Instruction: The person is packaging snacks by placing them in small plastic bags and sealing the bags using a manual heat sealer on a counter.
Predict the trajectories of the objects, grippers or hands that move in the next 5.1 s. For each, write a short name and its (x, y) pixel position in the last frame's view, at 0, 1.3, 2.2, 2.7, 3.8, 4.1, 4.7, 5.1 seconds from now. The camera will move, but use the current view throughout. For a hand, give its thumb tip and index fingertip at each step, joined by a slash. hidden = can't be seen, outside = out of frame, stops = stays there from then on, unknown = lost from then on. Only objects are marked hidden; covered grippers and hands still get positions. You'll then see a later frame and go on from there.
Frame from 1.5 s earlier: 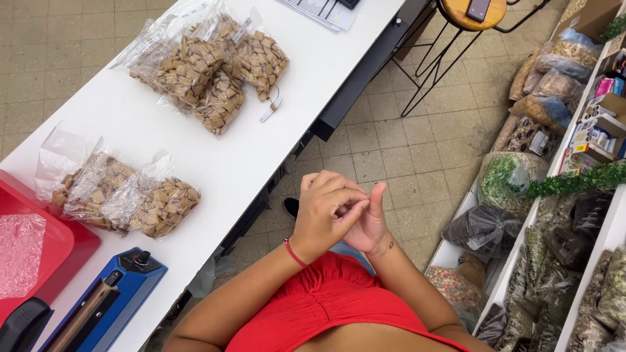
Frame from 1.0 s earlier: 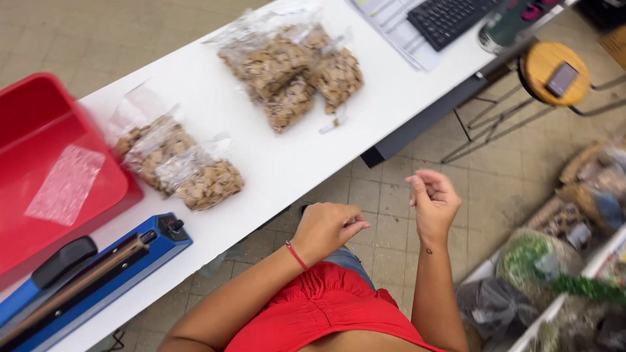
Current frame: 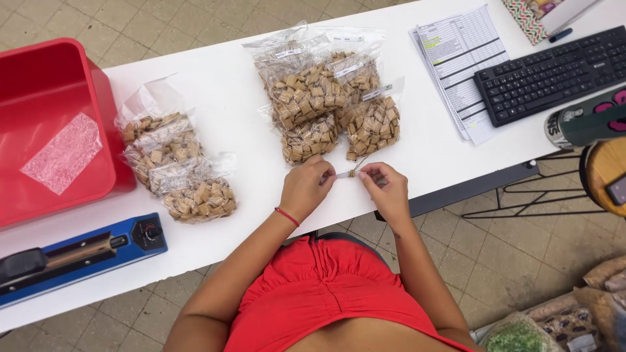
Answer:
tied bundle of paper labels: (349, 174) (359, 170) stops
small white paper label: hidden (327, 181) (237, 259) (197, 280) (196, 272) (196, 272) (200, 271) (206, 243)
left hand: (331, 178)/(332, 176) (314, 184)/(308, 170) (227, 271)/(221, 263) (186, 292)/(181, 282) (184, 283)/(179, 273) (184, 283)/(179, 273) (186, 283)/(182, 272) (200, 250)/(194, 240)
right hand: (360, 173)/(362, 171) (375, 169)/(376, 165) (195, 235)/(192, 231) (159, 235)/(159, 227) (162, 233)/(161, 225) (163, 233)/(161, 226) (160, 236)/(151, 222) (215, 244)/(212, 242)

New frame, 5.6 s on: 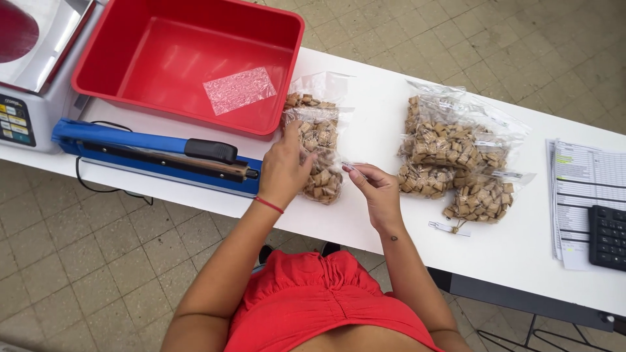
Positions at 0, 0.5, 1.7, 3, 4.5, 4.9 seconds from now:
clear bag of brown snacks: (323, 180) (345, 204) (344, 200) (344, 213) (350, 205) (353, 205)
small white paper label: (347, 167) (384, 194) (353, 170) hidden hidden (364, 191)
left hand: (311, 158)/(298, 124) (337, 183)/(342, 164) (340, 182)/(335, 187) (337, 208)/(337, 208) (343, 184)/(348, 180) (337, 177)/(348, 185)
right hand: (350, 171)/(348, 168) (385, 200)/(386, 195) (367, 170)/(369, 171) (379, 224)/(384, 177) (385, 193)/(402, 178) (404, 193)/(415, 205)

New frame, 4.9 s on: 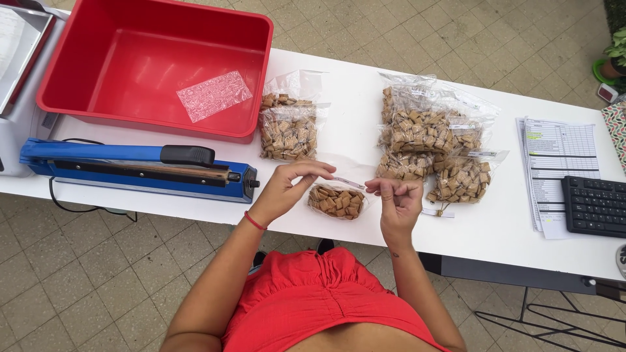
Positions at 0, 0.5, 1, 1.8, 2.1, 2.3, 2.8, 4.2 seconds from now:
clear bag of brown snacks: (337, 198) (340, 193) (341, 193) (166, 253) (141, 237) (137, 218) (143, 208) (157, 209)
small white paper label: (347, 183) hidden hidden (163, 232) (145, 204) (143, 190) (153, 178) (165, 179)
left hand: (319, 171)/(330, 178) (324, 173)/(329, 163) (312, 176)/(315, 172) (165, 279)/(200, 224) (143, 223)/(162, 219) (139, 202)/(150, 204) (127, 177)/(153, 196) (138, 176)/(156, 194)
right hand: (386, 181)/(398, 191) (379, 182)/(387, 168) (379, 179)/(380, 176) (178, 228)/(183, 230) (159, 191)/(161, 195) (170, 180)/(174, 184) (186, 174)/(188, 174) (204, 168)/(209, 157)

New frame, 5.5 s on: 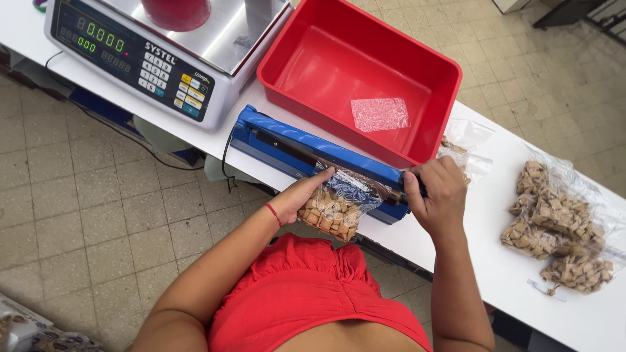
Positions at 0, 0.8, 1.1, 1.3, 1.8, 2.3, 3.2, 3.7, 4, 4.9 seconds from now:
left hand: (338, 166)/(333, 186) (343, 174)/(335, 190) (345, 181)/(337, 198) (344, 181)/(335, 196) (344, 202)/(337, 205) (341, 207)/(339, 206) (339, 207)/(337, 204) (342, 202)/(335, 200) (344, 199)/(331, 196) (347, 201)/(344, 201)
right hand: (406, 172)/(410, 177) (401, 180)/(403, 185) (400, 180)/(401, 185) (401, 182)/(400, 186) (403, 185)/(397, 186) (403, 185)/(396, 186) (402, 185)/(397, 185) (477, 216)/(452, 178) (414, 230)/(420, 186) (363, 233)/(373, 184)

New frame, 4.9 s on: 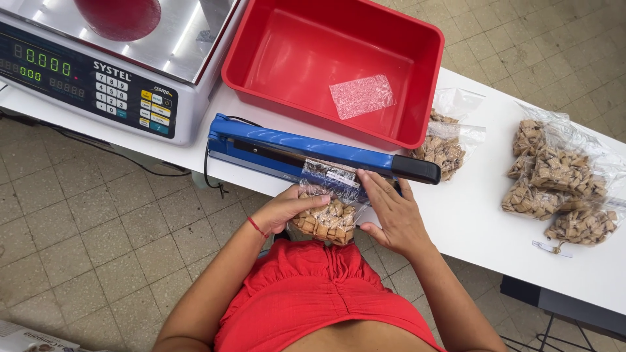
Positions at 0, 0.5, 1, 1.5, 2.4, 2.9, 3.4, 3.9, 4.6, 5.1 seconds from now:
clear bag of brown snacks: (328, 212) (327, 212) (328, 212) (329, 211) (333, 213) (334, 214) (334, 214) (332, 211) (383, 237) (448, 263)
small white paper label: (341, 178) (342, 179) (340, 180) (341, 179) (344, 179) (344, 178) (344, 178) (341, 174) (406, 217) (476, 243)
left hand: (337, 199)/(335, 197) (337, 197)/(328, 194) (335, 195)/(333, 199) (336, 191)/(326, 195) (330, 187)/(337, 199) (328, 195)/(335, 196) (328, 192)/(340, 197) (325, 188)/(338, 193) (391, 237)/(393, 219) (466, 263)/(461, 247)
right hand: (358, 230)/(362, 176) (360, 213)/(362, 174) (312, 157)/(307, 140) (351, 175)/(350, 160) (376, 186)/(374, 161) (378, 186)/(376, 150) (365, 172)/(360, 152) (370, 173)/(366, 168) (417, 214)/(417, 210) (465, 208)/(466, 208)

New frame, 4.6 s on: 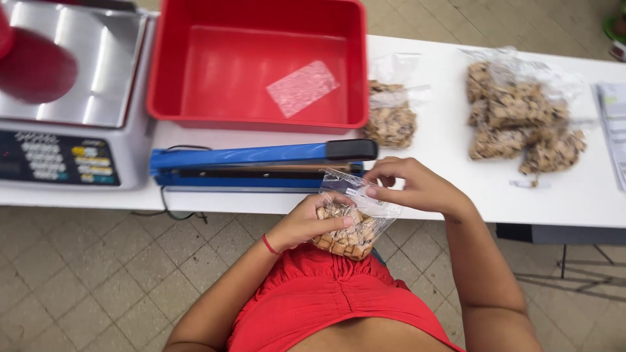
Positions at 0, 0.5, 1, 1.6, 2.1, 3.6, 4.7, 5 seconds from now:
clear bag of brown snacks: (349, 223) (425, 229) (468, 220) (510, 164) (591, 115) (583, 110) stops
clear bag of brown snacks: (391, 124) (391, 124) (391, 124) (391, 124) (391, 124) (437, 162) (450, 156) (450, 156)
tied bundle of paper labels: (530, 184) (530, 184) (530, 184) (530, 184) (530, 184) (530, 184) (491, 193) (490, 195)
small white paper label: (364, 198) (447, 202) (489, 193) (523, 134) (603, 86) (590, 80) stops
left hand: (353, 223)/(354, 203) (432, 227)/(428, 211) (482, 220)/(470, 201) (529, 160)/(513, 150) (613, 131)/(581, 79) (433, 153)/(436, 152) (514, 182)/(515, 178) (504, 182)/(505, 184)
right hand: (365, 194)/(367, 190) (414, 175)/(416, 174) (512, 127)/(508, 127) (534, 201)/(536, 169) (599, 132)/(613, 122) (546, 193)/(555, 186) (519, 192)/(517, 194) (519, 194)/(517, 192)

